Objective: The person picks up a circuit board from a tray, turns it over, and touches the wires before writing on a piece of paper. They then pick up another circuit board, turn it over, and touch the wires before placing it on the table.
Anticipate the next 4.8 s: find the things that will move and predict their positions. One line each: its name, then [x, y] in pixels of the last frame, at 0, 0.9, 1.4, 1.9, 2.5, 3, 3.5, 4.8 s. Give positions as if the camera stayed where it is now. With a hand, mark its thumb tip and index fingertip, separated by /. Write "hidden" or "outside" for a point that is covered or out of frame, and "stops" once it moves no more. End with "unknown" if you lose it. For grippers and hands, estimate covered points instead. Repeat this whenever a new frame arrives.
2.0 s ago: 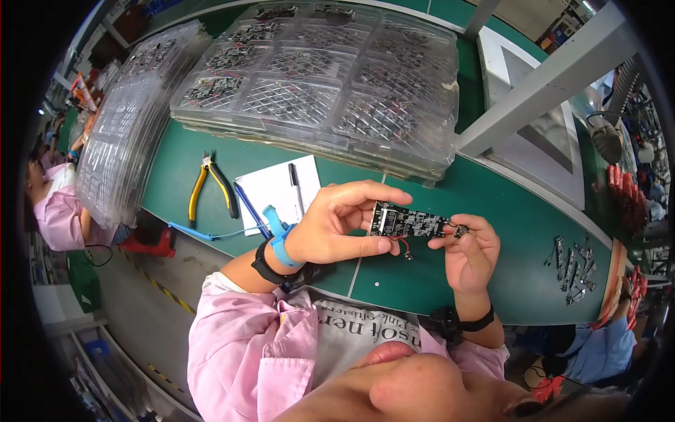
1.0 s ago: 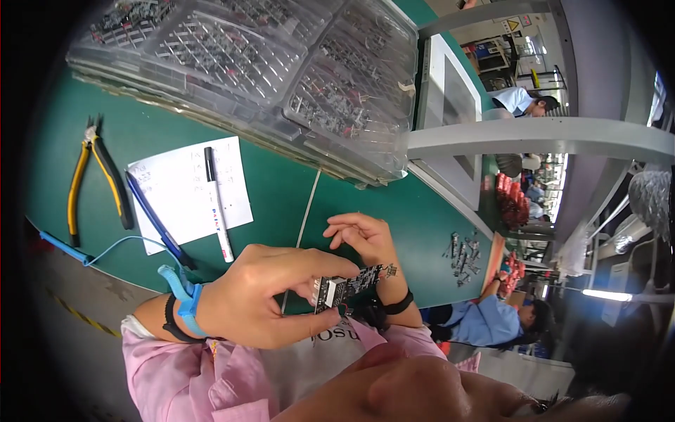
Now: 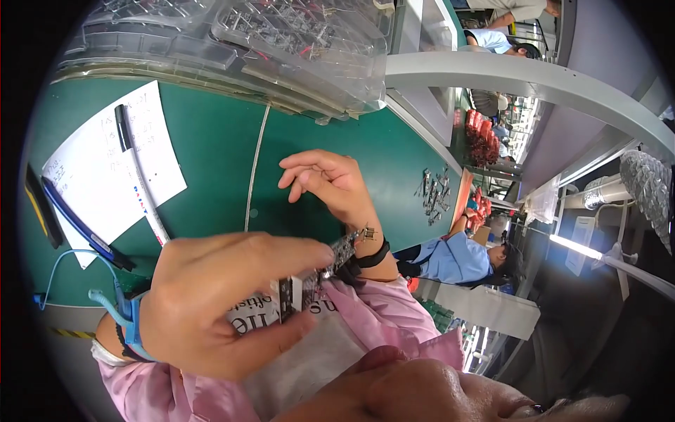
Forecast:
black circuit board with wires: [316, 274] [312, 227] [317, 239] [320, 245] [308, 221] [313, 201] [308, 202] [304, 191]
right hand: [304, 175]/[286, 165] [368, 229]/[363, 205] [364, 229]/[357, 205] [369, 237]/[361, 213] [352, 221]/[352, 211] [355, 206]/[355, 193] [352, 209]/[352, 196] [348, 202]/[348, 189]

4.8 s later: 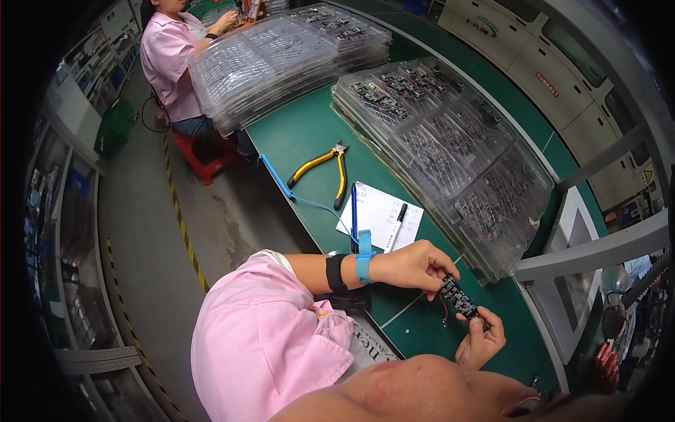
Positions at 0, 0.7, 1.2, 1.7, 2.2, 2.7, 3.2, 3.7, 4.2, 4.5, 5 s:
black circuit board with wires: [457, 298] [444, 288] [451, 289] [461, 303] [457, 299] [458, 302] [460, 301] [452, 311] [448, 313] [448, 312] [452, 316]
right hand: [474, 318]/[478, 309] [461, 308]/[462, 299] [466, 311]/[471, 299] [474, 327]/[481, 315] [474, 319]/[465, 325] [485, 323]/[468, 327] [479, 320]/[482, 314] [439, 324]/[448, 313] [440, 326]/[447, 318] [440, 326]/[446, 317] [487, 317]/[494, 305]

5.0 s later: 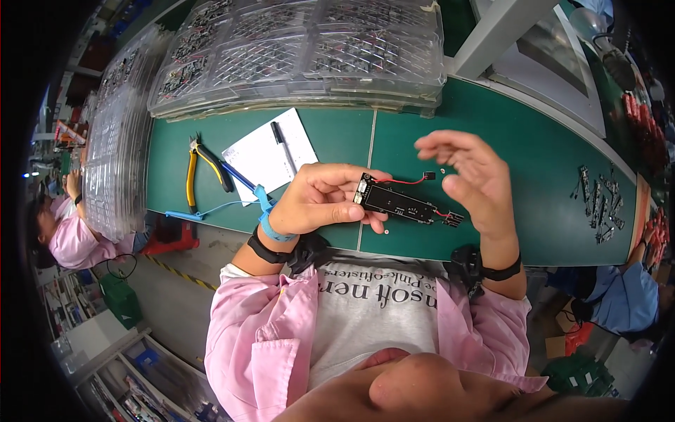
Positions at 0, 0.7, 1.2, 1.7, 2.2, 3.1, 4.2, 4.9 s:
black circuit board with wires: [394, 202] [393, 222] [380, 167] [385, 177] [385, 173] [621, 233] [620, 242] [620, 242]
left hand: [364, 213]/[386, 177] [360, 218]/[381, 193] [335, 180]/[352, 140] [344, 196]/[360, 148] [349, 186]/[364, 141] [350, 160]/[355, 159] [305, 208]/[312, 204] outside
right hand: [443, 169]/[441, 146] [441, 168]/[419, 165] [463, 163]/[426, 165] [471, 161]/[434, 168] [466, 162]/[430, 158] [619, 242]/[618, 240] [589, 217]/[597, 202] [471, 163]/[462, 147]

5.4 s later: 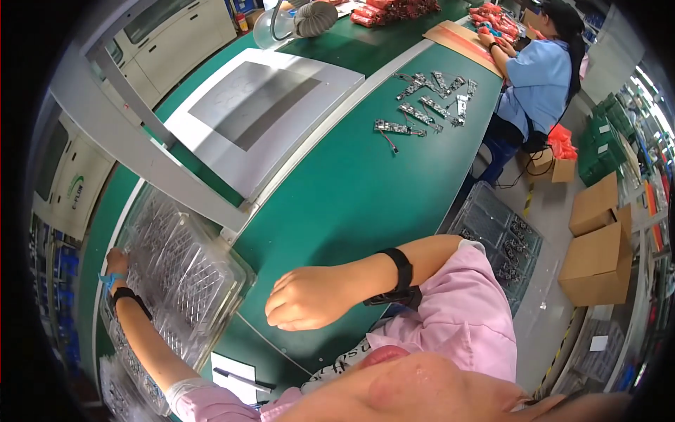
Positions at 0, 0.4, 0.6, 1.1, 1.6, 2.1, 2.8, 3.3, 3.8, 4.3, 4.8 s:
black circuit board with wires: hidden [108, 286] [160, 371] [242, 343] [255, 335] [257, 344] stops
left hand: [120, 253]/[117, 257] [102, 289]/[98, 292] [137, 396]/[139, 389] [229, 369]/[218, 350] [239, 359]/[238, 341] [237, 364]/[239, 349] [243, 369]/[242, 348] [241, 370]/[242, 348] [253, 370]/[231, 340] [261, 372]/[235, 345] [260, 373]/[235, 345]
right hand: [285, 327]/[283, 322] [274, 302]/[269, 299] [254, 309]/[241, 301] [255, 324]/[242, 325] [270, 297]/[260, 309] [278, 305]/[263, 299] [278, 309]/[266, 313] [279, 309]/[267, 314] [285, 323]/[275, 325] stops

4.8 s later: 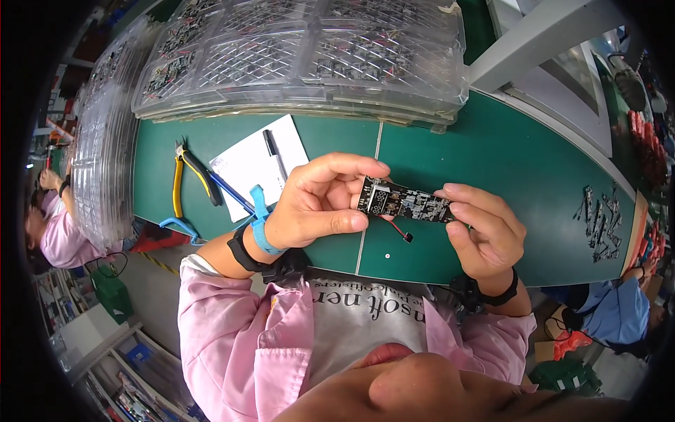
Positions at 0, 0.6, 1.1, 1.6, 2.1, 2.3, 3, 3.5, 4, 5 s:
black circuit board with wires: [405, 202] [407, 202] [409, 200] [411, 193] [407, 193] [406, 197] [404, 199] [500, 159] [603, 228] [619, 252]
left hand: [363, 225]/[378, 163] [357, 224]/[375, 166] [359, 218]/[373, 156] [357, 204]/[366, 144] [360, 212]/[372, 153] [360, 221]/[372, 162] [358, 224]/[370, 164] [381, 199]/[382, 125] [370, 175]/[379, 129] [356, 175]/[369, 138]
right hand: [451, 219]/[456, 204] [449, 219]/[461, 194] [445, 219]/[462, 191] [466, 221]/[466, 195] [473, 212]/[467, 189] [472, 207]/[466, 186] [468, 213]/[465, 190] [501, 187]/[514, 167] [604, 232]/[600, 232] [552, 223]/[559, 202]

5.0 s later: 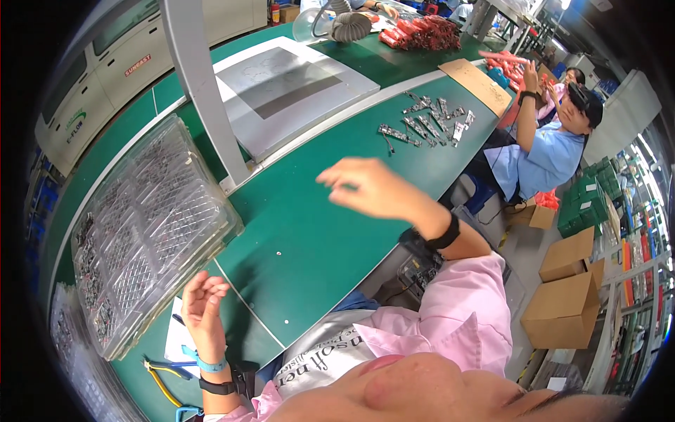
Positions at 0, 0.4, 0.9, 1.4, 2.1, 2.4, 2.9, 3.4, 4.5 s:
black circuit board with wires: hidden hidden hidden [81, 267] [224, 261] [230, 279] [223, 283] [226, 283] [234, 275]
left hand: [213, 295]/[205, 273] [82, 284]/[80, 269] [95, 267]/[94, 259] [83, 263]/[82, 258] [218, 288]/[209, 265] [226, 297]/[209, 267] [222, 305]/[205, 282] [225, 305]/[208, 279] [222, 299]/[221, 288]
right hand: [340, 191]/[328, 177] [256, 286]/[247, 285] [264, 298]/[260, 300] [269, 288]/[262, 287] [247, 258]/[237, 251] [253, 265]/[243, 265] [261, 256]/[244, 240] [255, 262]/[242, 252] [258, 256]/[254, 257]

